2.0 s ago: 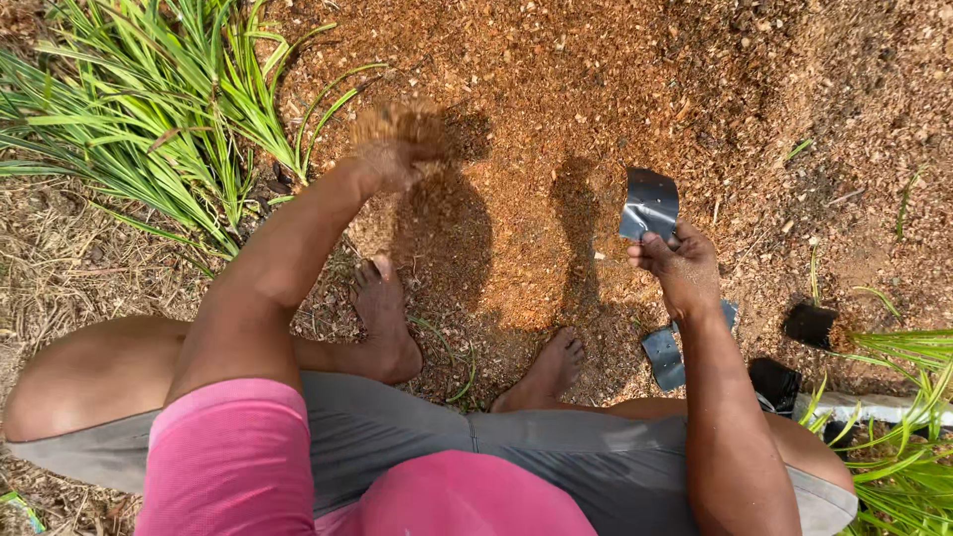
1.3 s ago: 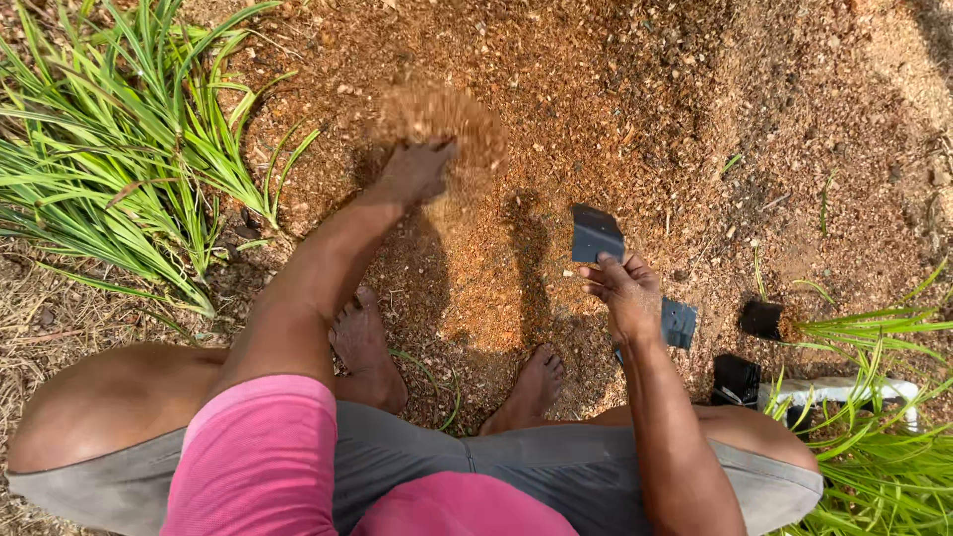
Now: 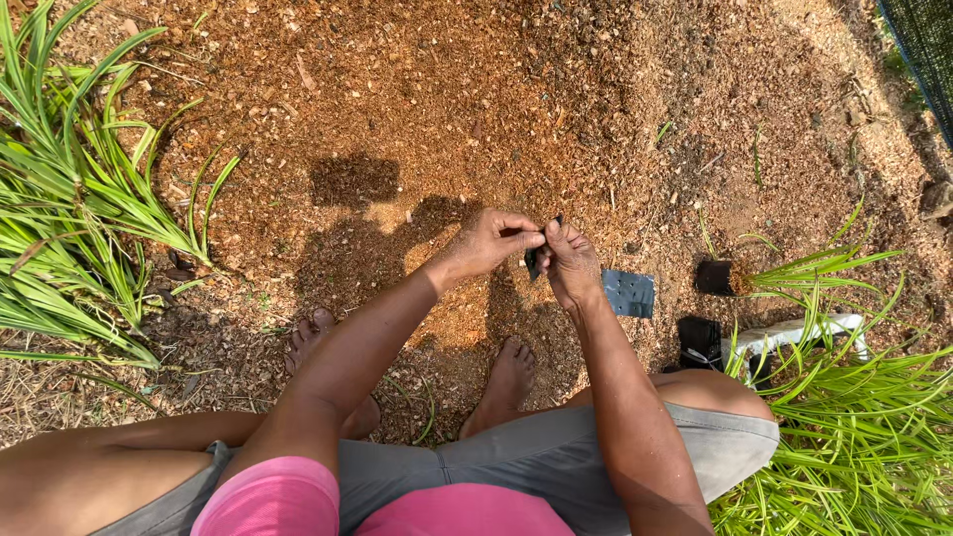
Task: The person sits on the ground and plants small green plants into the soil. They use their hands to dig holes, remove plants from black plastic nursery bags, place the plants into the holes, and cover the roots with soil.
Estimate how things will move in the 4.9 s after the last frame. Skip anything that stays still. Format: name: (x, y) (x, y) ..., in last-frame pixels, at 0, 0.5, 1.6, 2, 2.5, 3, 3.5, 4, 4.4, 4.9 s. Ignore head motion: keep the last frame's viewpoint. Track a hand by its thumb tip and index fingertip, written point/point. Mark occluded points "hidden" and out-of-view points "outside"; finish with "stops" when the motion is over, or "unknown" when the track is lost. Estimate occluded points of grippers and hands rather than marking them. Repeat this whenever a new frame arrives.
black plastic nursery bag: (538, 253) (541, 232) (540, 216) (524, 214) (538, 219) (515, 204) (525, 212) (508, 235) (476, 238) (473, 220)
left hand: (541, 239)/(539, 238) (529, 218)/(533, 223) (518, 223)/(525, 213) (513, 221)/(510, 212) (526, 245)/(521, 200) (513, 213)/(515, 204) (520, 207)/(514, 224) (497, 236)/(512, 218) (479, 232)/(480, 228) (367, 165)/(344, 145)
right hand: (547, 219)/(552, 240) (550, 221)/(551, 217) (555, 232)/(552, 222) (520, 243)/(519, 228) (574, 215)/(574, 223) (548, 231)/(561, 193) (559, 224)/(557, 200) (523, 239)/(519, 241) (483, 238)/(481, 235) (485, 221)/(483, 210)

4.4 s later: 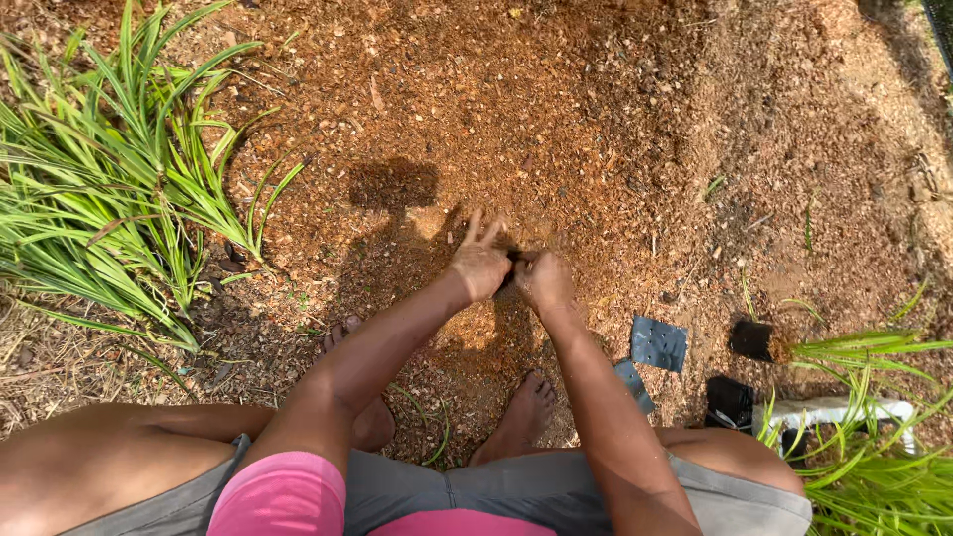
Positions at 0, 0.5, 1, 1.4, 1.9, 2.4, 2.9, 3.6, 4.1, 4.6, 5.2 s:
black plastic nursery bag: (512, 268) (512, 246) (499, 251) (512, 256) (494, 240) (507, 247) (505, 254) (490, 244) (485, 251) (495, 252) (496, 248)
left hand: (517, 263)/(518, 259) (417, 183)/(398, 162) (490, 197)/(454, 188) (510, 233)/(484, 230) (459, 219)/(462, 207) (488, 260)/(479, 256) (482, 231)/(467, 223) (457, 257)/(470, 253) (468, 277)/(476, 269) (487, 287)/(488, 276) (484, 279)/(486, 269)
right hand: (519, 268)/(517, 265) (523, 252)/(522, 241) (517, 237)/(513, 235) (513, 246)/(508, 239) (510, 246)/(509, 244) (518, 251)/(520, 242) (518, 268)/(529, 254) (507, 246)/(498, 247) (486, 259)/(489, 269) (501, 254)/(495, 263) (493, 261)/(500, 269)

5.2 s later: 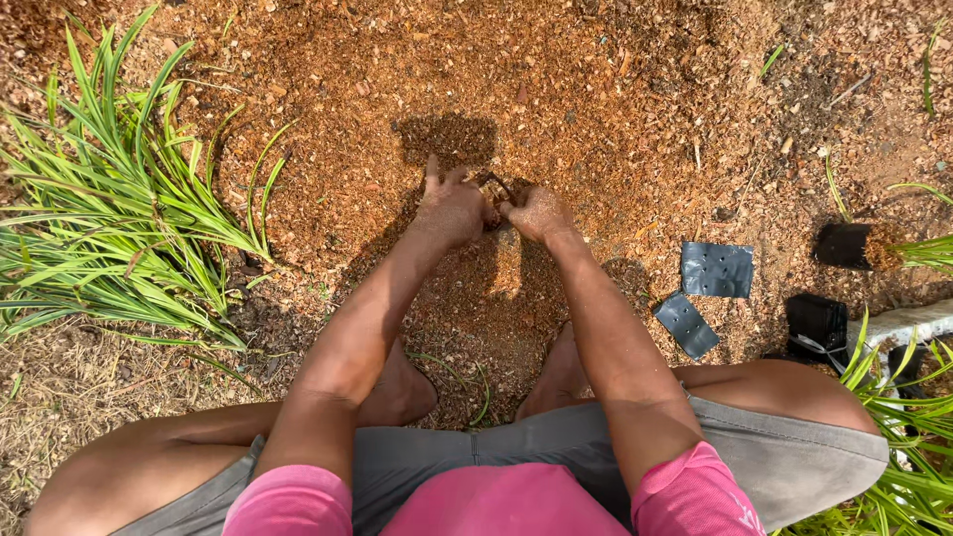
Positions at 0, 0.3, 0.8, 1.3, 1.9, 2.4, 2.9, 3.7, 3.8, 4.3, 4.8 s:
black plastic nursery bag: (493, 199) (501, 204) (494, 206) (444, 177) stops
green seedling with long leaves: hidden hidden hidden hidden (63, 142) (285, 98) (548, 101) (625, 99) (625, 98) (544, 89) (529, 104)
loose green leaf: hidden hidden hidden hidden hidden (284, 108) (284, 108) (284, 108) (254, 103) (236, 136) (236, 136)
left hand: (483, 237)/(485, 225) (476, 236)/(484, 222) (483, 244)/(494, 227) (362, 196)/(361, 196) (184, 184)/(175, 170) (338, 183)/(341, 186) (522, 211)/(523, 189) (322, 151)/(318, 152) (273, 143)/(264, 146) (479, 177)/(481, 147) (487, 204)/(492, 212)
right hand: (503, 211)/(514, 218) (504, 213)/(513, 218) (512, 204)/(512, 214) (500, 171)/(511, 183) (462, 138)/(470, 161) (415, 184)/(423, 127) (510, 194)/(529, 182) (562, 167)/(575, 177) (555, 164)/(570, 177) (475, 139)/(492, 149) (493, 173)/(494, 160)

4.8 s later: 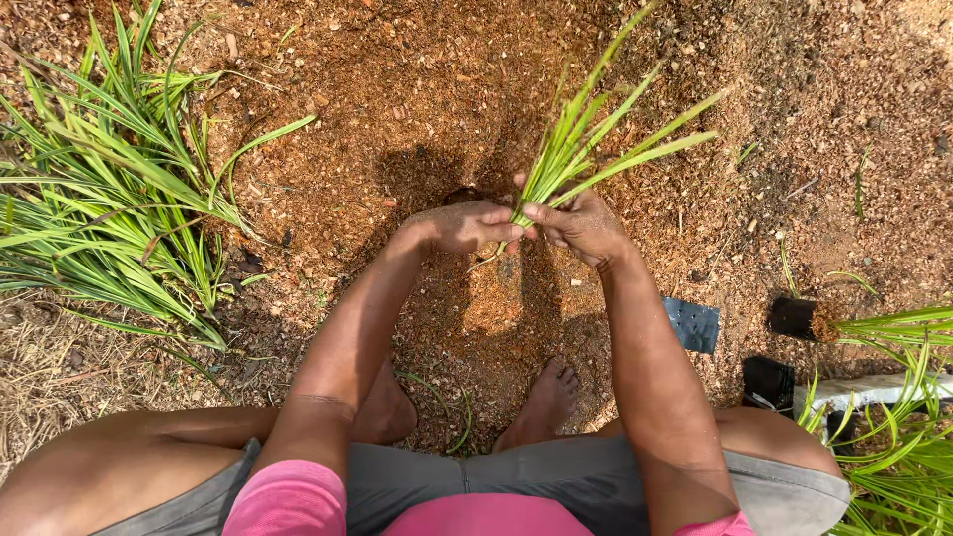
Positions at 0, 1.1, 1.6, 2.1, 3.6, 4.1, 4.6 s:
black plastic nursery bag: (468, 203) (476, 220) (475, 218) (469, 220) (471, 220) (472, 226) (476, 217)
green seedling with long leaves: (569, 156) (595, 173) (541, 181) (528, 237) (531, 217) (511, 185) (516, 161)
left hand: (519, 237)/(519, 245) (455, 248)/(472, 222) (451, 251)/(465, 237) (398, 212)/(398, 201) (484, 201)/(490, 185) (479, 220)/(479, 202) (481, 215)/(467, 194)
right hand: (528, 210)/(527, 198) (546, 185)/(547, 195) (500, 200)/(498, 203) (512, 232)/(496, 237) (521, 226)/(497, 223) (481, 216)/(493, 210) (492, 212)/(492, 214)

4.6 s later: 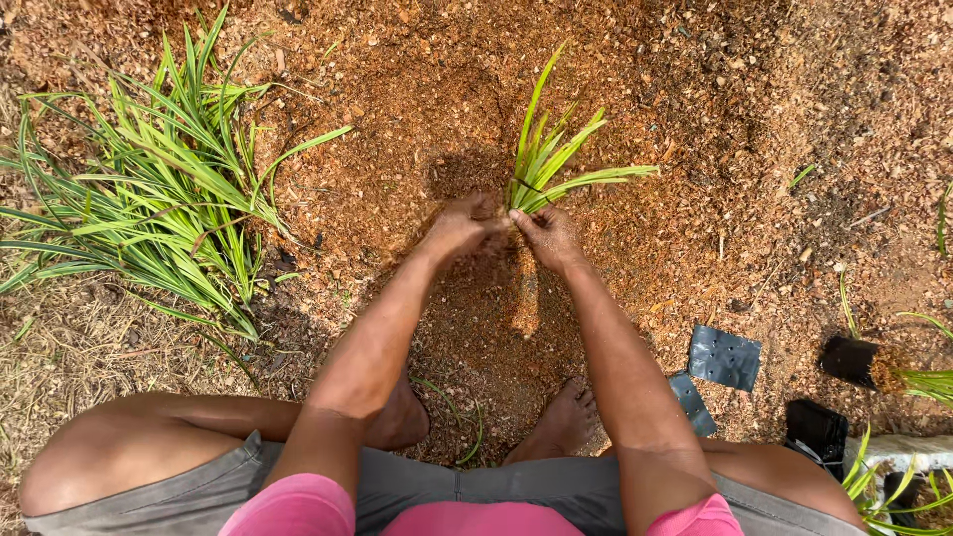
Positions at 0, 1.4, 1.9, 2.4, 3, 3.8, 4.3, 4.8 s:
black plastic nursery bag: (502, 232) (500, 246) (510, 249) (512, 247) (524, 253) (521, 257) (526, 265) (526, 263)
green seedling with long leaves: (543, 179) (516, 212) (538, 201) (538, 199) (528, 219) (519, 234) (522, 238) (511, 250)
left hand: (504, 230)/(493, 209) (492, 241)/(490, 233) (515, 250)/(504, 215) (511, 250)/(497, 231) (518, 260)/(513, 239) (534, 254)/(515, 247) (524, 261)/(510, 222) (522, 268)/(497, 230)
right hand: (517, 228)/(517, 230) (513, 242)/(520, 235) (529, 245)/(526, 240) (547, 240)/(557, 236) (546, 244)/(538, 248) (538, 243)/(533, 244) (540, 251)/(542, 261) (551, 241)/(545, 230)

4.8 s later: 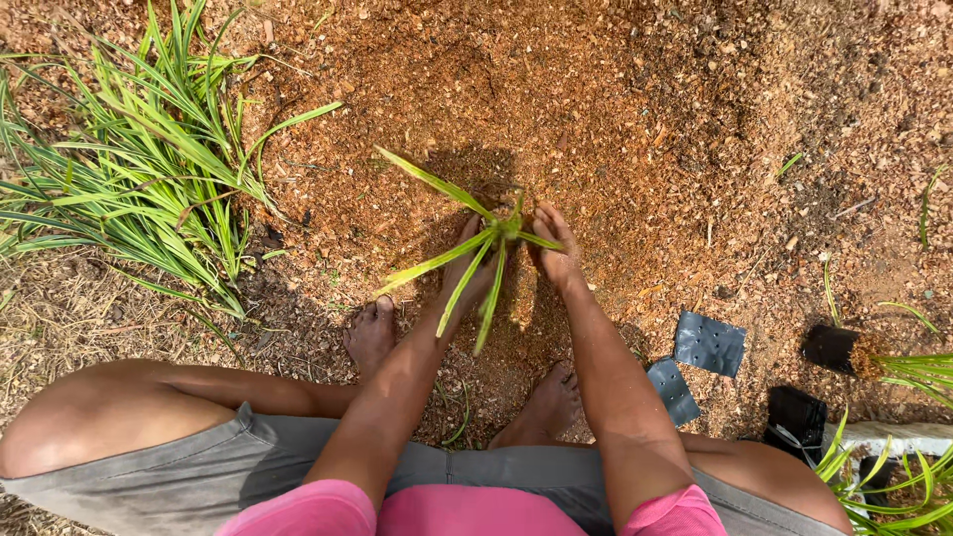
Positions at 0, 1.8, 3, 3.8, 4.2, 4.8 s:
green seedling with long leaves: (499, 229) (535, 194) (570, 202) (553, 202) (548, 237) (533, 197)
left hand: (509, 246)/(485, 208) (484, 215)/(505, 184) (511, 225)/(510, 198) (493, 233)/(499, 229) (506, 221)/(499, 214) (508, 226)/(495, 225)
right hand: (540, 222)/(534, 211) (551, 223)/(529, 216) (531, 236)/(547, 232) (525, 245)/(540, 231) (558, 234)/(545, 211) (512, 239)/(519, 240)

